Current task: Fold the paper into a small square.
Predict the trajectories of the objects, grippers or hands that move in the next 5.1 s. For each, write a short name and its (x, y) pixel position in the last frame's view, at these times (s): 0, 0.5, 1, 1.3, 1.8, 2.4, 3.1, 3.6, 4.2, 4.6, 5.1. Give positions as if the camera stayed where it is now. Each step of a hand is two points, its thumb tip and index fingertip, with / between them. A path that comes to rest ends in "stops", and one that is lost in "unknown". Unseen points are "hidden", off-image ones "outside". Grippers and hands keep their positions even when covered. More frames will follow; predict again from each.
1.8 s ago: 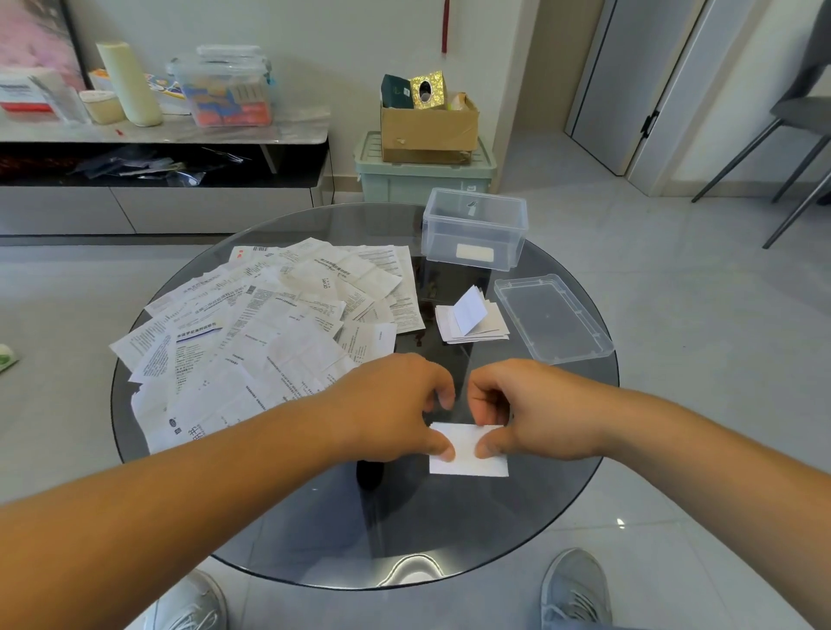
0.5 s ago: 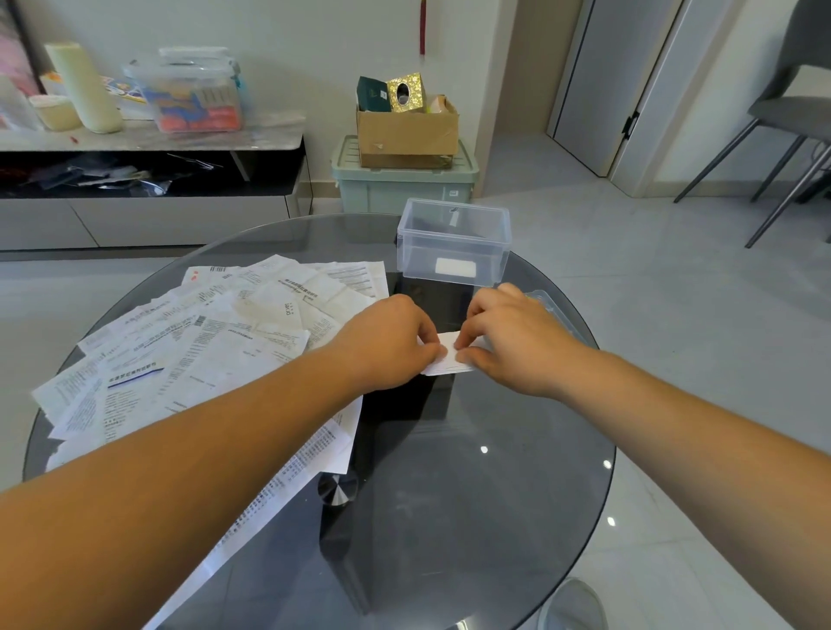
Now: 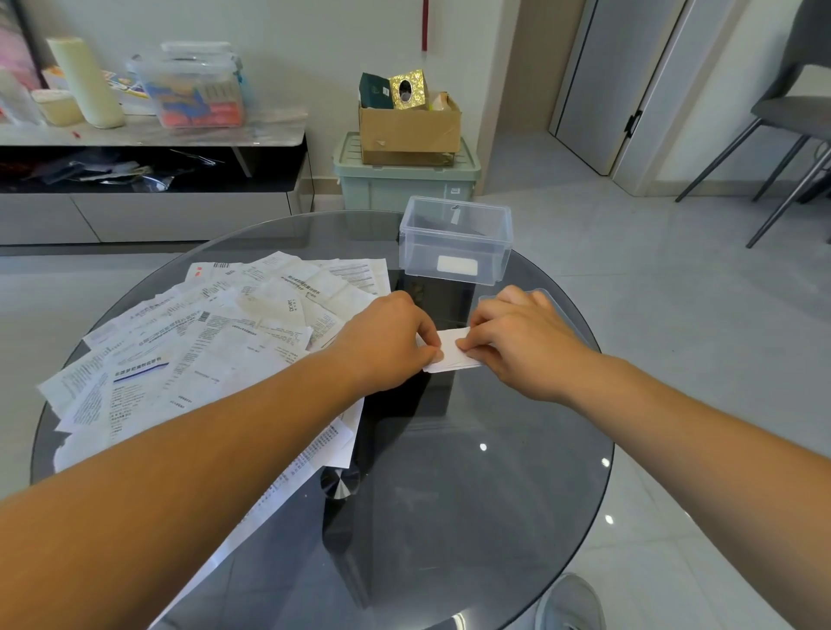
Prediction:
printed leaflet with oval logos: (275, 478) (275, 478) (275, 478) (275, 478) (275, 478) (294, 465) (308, 480) (368, 511) (394, 490) (400, 506) (410, 479)
left hand: (441, 344)/(440, 340) (434, 320)/(424, 308) (426, 319)/(414, 304) (414, 316)/(399, 301) (309, 371)/(298, 374) (310, 511)/(303, 396) (332, 523)/(317, 418) (315, 446)/(329, 446) (323, 461)/(336, 452) outside/(378, 537) (363, 516)/(345, 529)
right hand: (461, 343)/(451, 341) (467, 315)/(457, 317) (467, 310)/(463, 305) (467, 307)/(465, 300) (368, 399)/(368, 398) (310, 446)/(322, 408) (331, 452)/(346, 424) (396, 444)/(400, 412) outside/(384, 510) outside/(391, 539) (426, 509)/(435, 523)

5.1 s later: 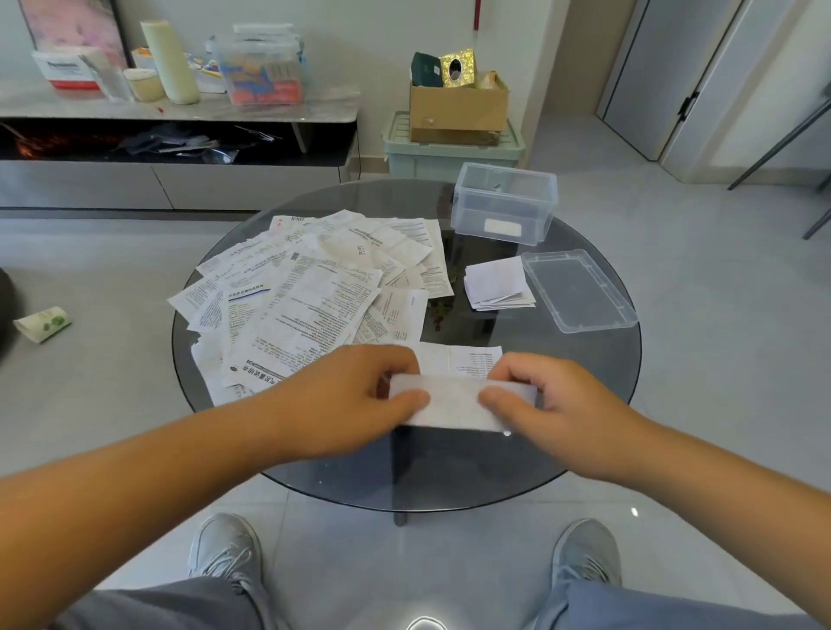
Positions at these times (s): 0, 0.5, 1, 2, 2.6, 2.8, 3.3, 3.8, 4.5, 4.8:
printed leaflet with oval logos: (457, 394) (456, 382) (466, 387) (449, 390) (467, 329) (460, 355) (456, 363) (456, 359) (455, 366) (454, 368)
left hand: (432, 387)/(417, 399) (438, 365)/(418, 327) (419, 407)/(444, 394) (467, 378)/(443, 358) (447, 317)/(444, 317) (446, 366)/(432, 373) (442, 346)/(420, 355) (451, 356)/(430, 319) (438, 367)/(454, 341) (447, 364)/(449, 342)
right hand: (479, 390)/(484, 403) (478, 366)/(478, 335) (482, 368)/(475, 352) (478, 367)/(475, 309) (493, 313)/(490, 315) (486, 365)/(488, 369) (476, 356)/(491, 359) (458, 361)/(472, 316) (476, 369)/(483, 353) (479, 372)/(477, 354)

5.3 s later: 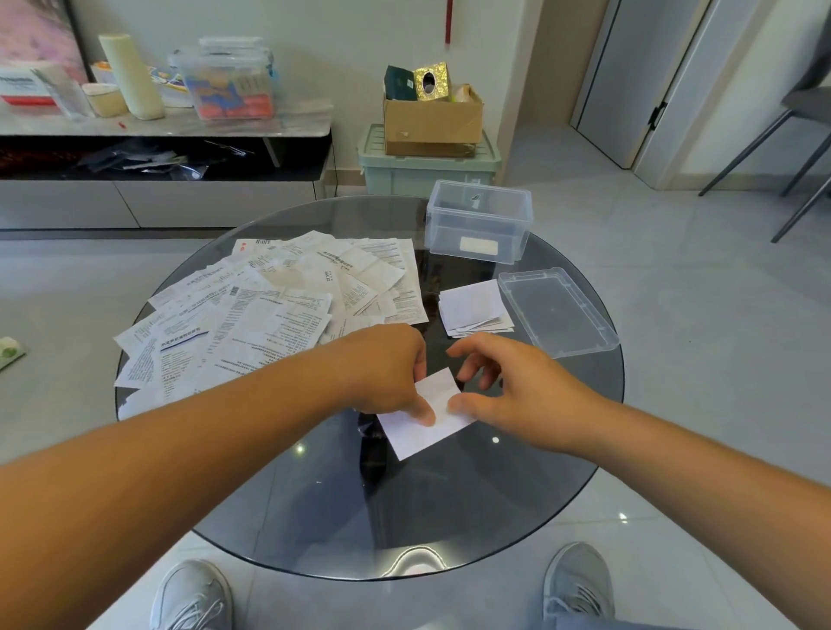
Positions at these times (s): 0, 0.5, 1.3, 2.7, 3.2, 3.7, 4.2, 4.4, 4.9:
printed leaflet with oval logos: (427, 413) (433, 387) (439, 399) (437, 403) (439, 402) (440, 407) (472, 297) (474, 304) (471, 316)
left hand: (438, 415)/(423, 382) (443, 389)/(430, 362) (425, 396)/(414, 398) (427, 416)/(434, 390) (430, 412)/(417, 368) (429, 391)/(423, 389) (455, 285)/(448, 280) (463, 302)/(460, 296) (468, 316)/(461, 304)
right hand: (448, 400)/(445, 354) (445, 392)/(446, 365) (456, 399)/(456, 402) (458, 419)/(430, 379) (466, 414)/(439, 362) (439, 400)/(447, 385) (484, 282)/(478, 279) (478, 286)/(472, 283) (485, 309)/(481, 311)

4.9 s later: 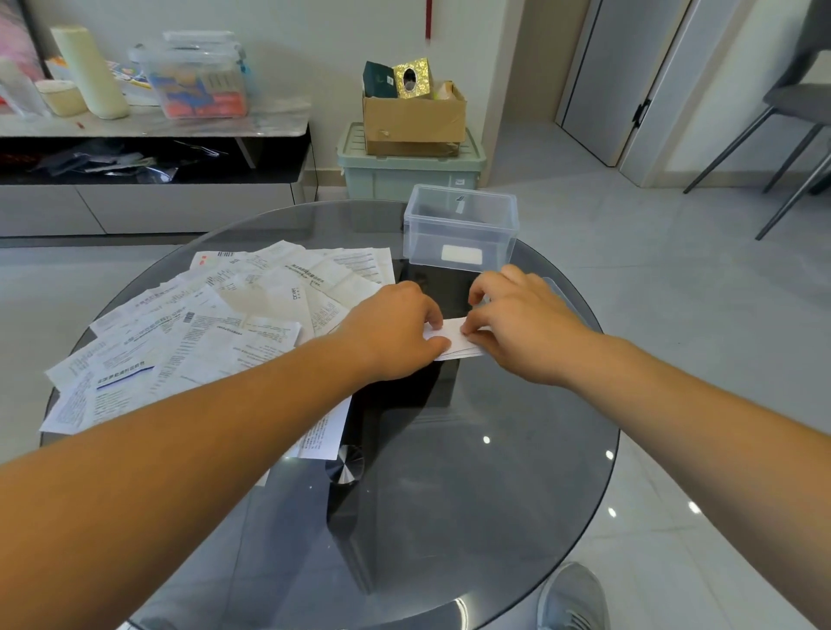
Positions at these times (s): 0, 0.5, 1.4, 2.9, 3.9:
stack of folded white papers: (456, 351) (456, 351) (456, 351) (468, 340) (464, 336)
printed leaflet with oval logos: (453, 335) (452, 336) (453, 327) (454, 307) (454, 313)
left hand: (449, 335)/(442, 321) (452, 340)/(443, 318) (456, 347)/(446, 295) (459, 329)/(440, 286) (462, 345)/(444, 276)
right hand: (468, 327)/(464, 329) (473, 335)/(459, 335) (459, 331)/(462, 305) (477, 290)/(477, 295) (483, 283)/(473, 291)

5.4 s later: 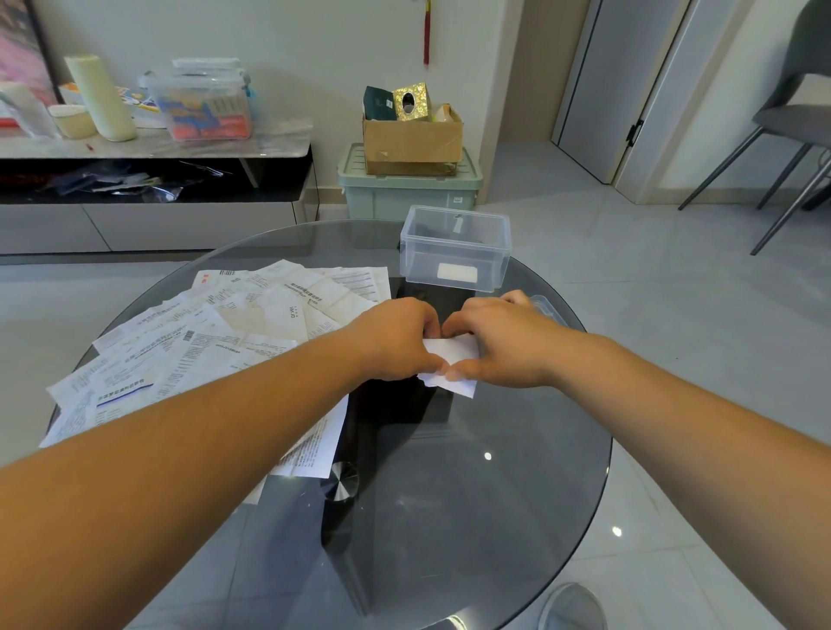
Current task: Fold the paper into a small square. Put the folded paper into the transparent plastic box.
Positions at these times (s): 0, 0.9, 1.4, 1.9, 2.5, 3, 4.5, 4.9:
stack of folded white papers: (451, 364) (459, 371) (458, 371) (447, 372) (448, 378) (459, 367) (439, 256) (439, 260)
left hand: (444, 366)/(437, 344) (453, 380)/(452, 342) (452, 384)/(449, 333) (432, 367)/(450, 331) (431, 373)/(451, 319) (447, 347)/(446, 352) (409, 220)/(420, 206) (410, 220)/(421, 206)
right hand: (440, 369)/(438, 340) (446, 357)/(452, 353) (444, 378)/(452, 347) (458, 370)/(456, 357) (479, 391)/(447, 334) (459, 359)/(448, 353) (451, 240)/(445, 249) (443, 242)/(442, 255)

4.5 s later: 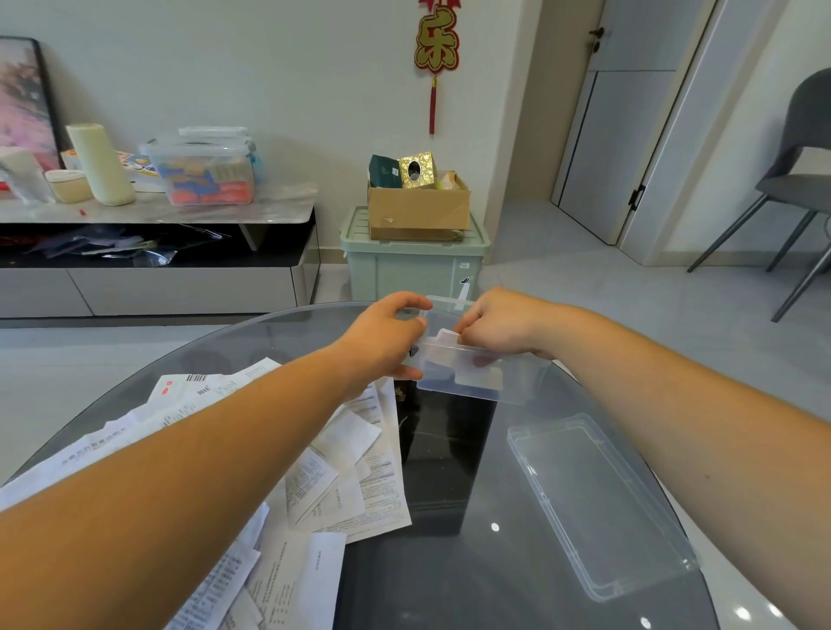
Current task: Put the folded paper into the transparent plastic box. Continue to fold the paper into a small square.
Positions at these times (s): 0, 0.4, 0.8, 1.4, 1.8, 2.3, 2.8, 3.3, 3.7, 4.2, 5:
printed leaflet with bold underlined title: (208, 565) (208, 565) (208, 565) (208, 565) (208, 565) (208, 565) (208, 565) (208, 565) (208, 565) (232, 580) (469, 612)
left hand: (421, 320)/(434, 302) (422, 320)/(435, 302) (425, 318)/(435, 300) (423, 326)/(439, 304) (425, 312)/(424, 291) (421, 305)/(408, 300) (412, 299)/(400, 308) (336, 300)/(341, 319) (173, 610)/(169, 565) outside/(179, 488) outside
right hand: (471, 341)/(463, 349) (462, 344)/(459, 358) (424, 301)/(438, 347) (420, 313)/(429, 338) (423, 310)/(429, 335) (418, 301)/(428, 319) (421, 295)/(432, 316) (424, 271)/(445, 314) (226, 593)/(272, 613) (198, 587)/(234, 546) outside

